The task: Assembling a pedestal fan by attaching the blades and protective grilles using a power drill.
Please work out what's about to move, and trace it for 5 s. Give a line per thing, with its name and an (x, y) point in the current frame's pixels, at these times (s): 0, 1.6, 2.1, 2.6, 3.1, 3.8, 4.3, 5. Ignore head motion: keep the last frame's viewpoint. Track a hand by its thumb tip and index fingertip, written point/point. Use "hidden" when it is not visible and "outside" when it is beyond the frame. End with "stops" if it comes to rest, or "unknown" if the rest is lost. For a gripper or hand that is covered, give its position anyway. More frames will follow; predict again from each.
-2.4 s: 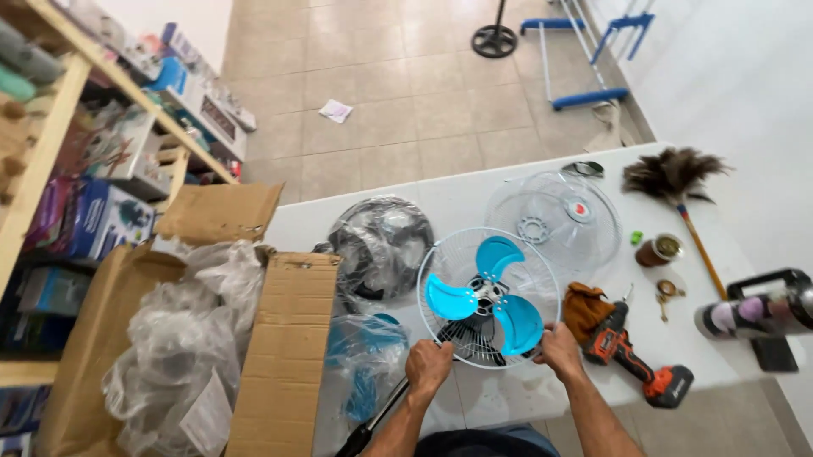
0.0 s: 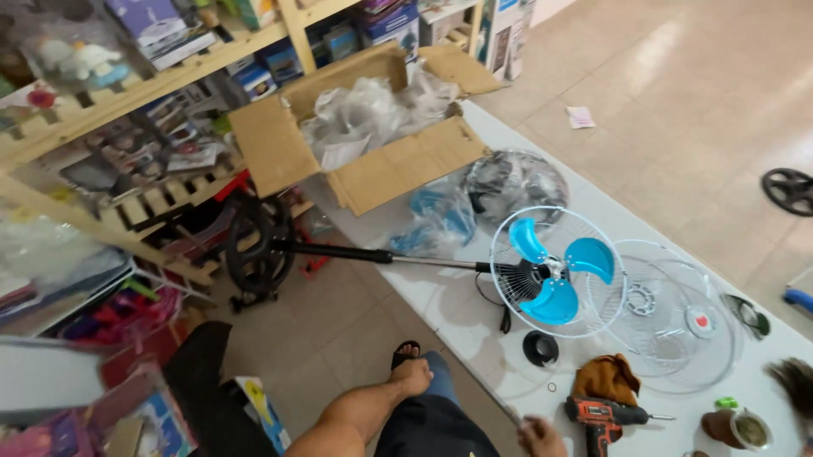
left hand: (438, 368)/(418, 342) (374, 421)/(367, 429) outside outside outside (385, 304)/(381, 308) (430, 313)/(436, 313) (429, 319)/(436, 315)

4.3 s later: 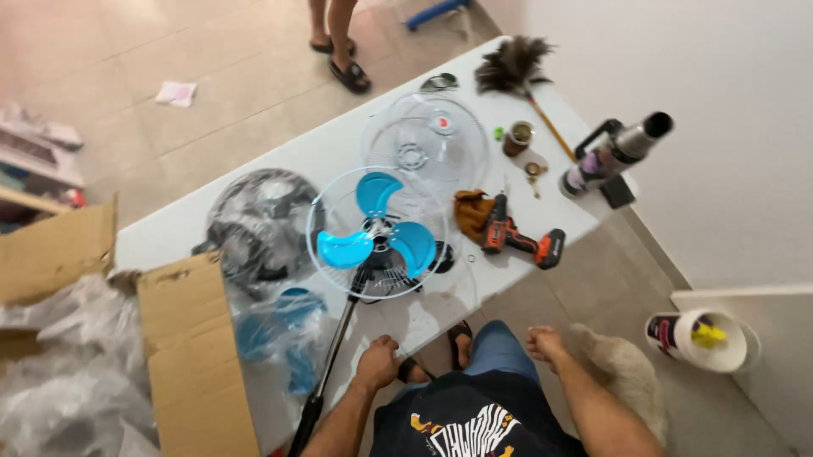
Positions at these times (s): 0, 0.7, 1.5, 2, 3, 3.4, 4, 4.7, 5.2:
brown mate cup with metal straw: (517, 138) (517, 138) (517, 138) (517, 138) (526, 134) (557, 117) (734, 92) (795, 115) (618, 107)
left hand: (398, 357)/(396, 349) (405, 363)/(400, 351) (425, 365)/(416, 357) (443, 356)/(445, 354) unknown
right hand: (527, 329)/(529, 331) (475, 346)/(477, 342) (548, 348)/(547, 351) (503, 342)/(498, 324) (524, 144)/(533, 119) (557, 131)/(573, 87) (755, 133)/outside outside (616, 120)/(629, 40)

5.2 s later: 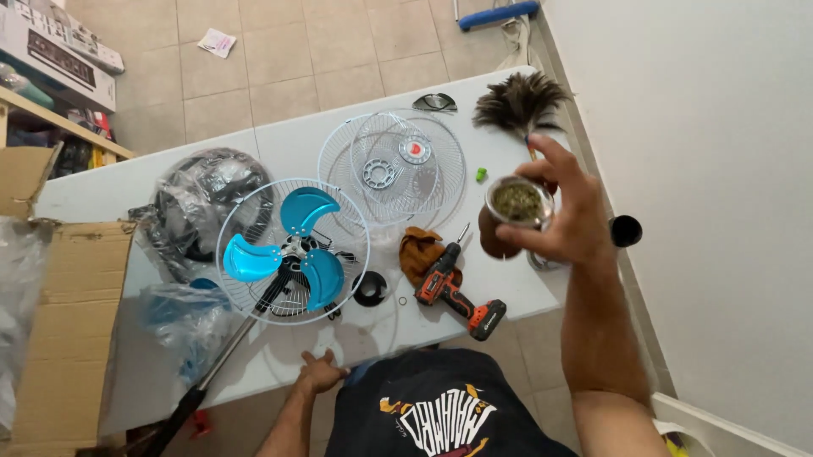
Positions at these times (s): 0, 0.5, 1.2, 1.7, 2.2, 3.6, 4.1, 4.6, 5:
brown mate cup with metal straw: (514, 213) (502, 187) (500, 196) stops
left hand: (347, 369)/(328, 349) (352, 367)/(332, 348) (293, 367)/(290, 352) (241, 332)/(244, 320) (227, 334)/(233, 324) (241, 351)/(244, 332) (241, 351)/(245, 331) (257, 301)/(261, 298) (267, 313)/(261, 297)
right hand: (496, 230)/(532, 140) (493, 199)/(522, 158) (494, 220)/(513, 185) (370, 334)/(367, 316) (364, 373)/(373, 352) (356, 358)/(367, 351) (358, 359)/(367, 351) (358, 356)/(369, 349) (319, 315)/(315, 311)

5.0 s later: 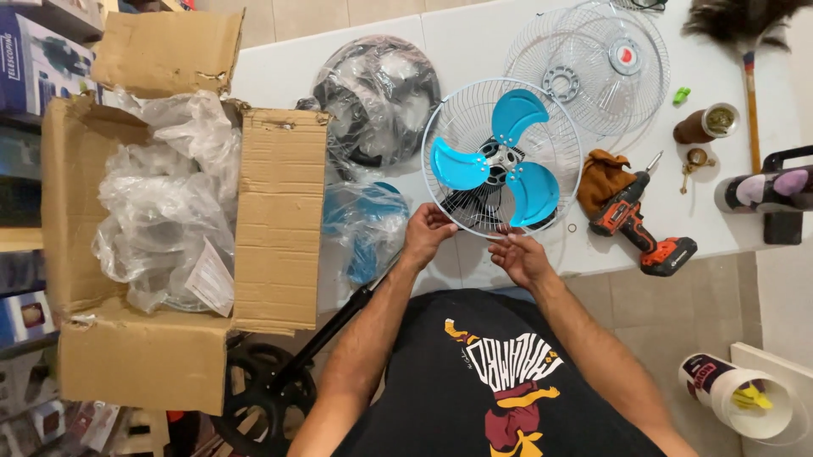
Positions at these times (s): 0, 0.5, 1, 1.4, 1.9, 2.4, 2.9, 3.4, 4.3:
left hand: (457, 228)/(445, 210) (462, 228)/(446, 217) (462, 227)/(444, 219) (449, 220)/(444, 207) (446, 207)/(441, 212) (449, 207)/(441, 213) (447, 209)/(445, 213) (452, 270)/(451, 270) (447, 293)/(448, 277)
right hand: (509, 235)/(503, 231) (505, 229)/(502, 232) (506, 229)/(501, 232) (502, 228)/(495, 230) (502, 226)/(490, 232) (502, 229)/(494, 231) (502, 228)/(493, 231) (498, 246)/(494, 241) (499, 274)/(503, 272)

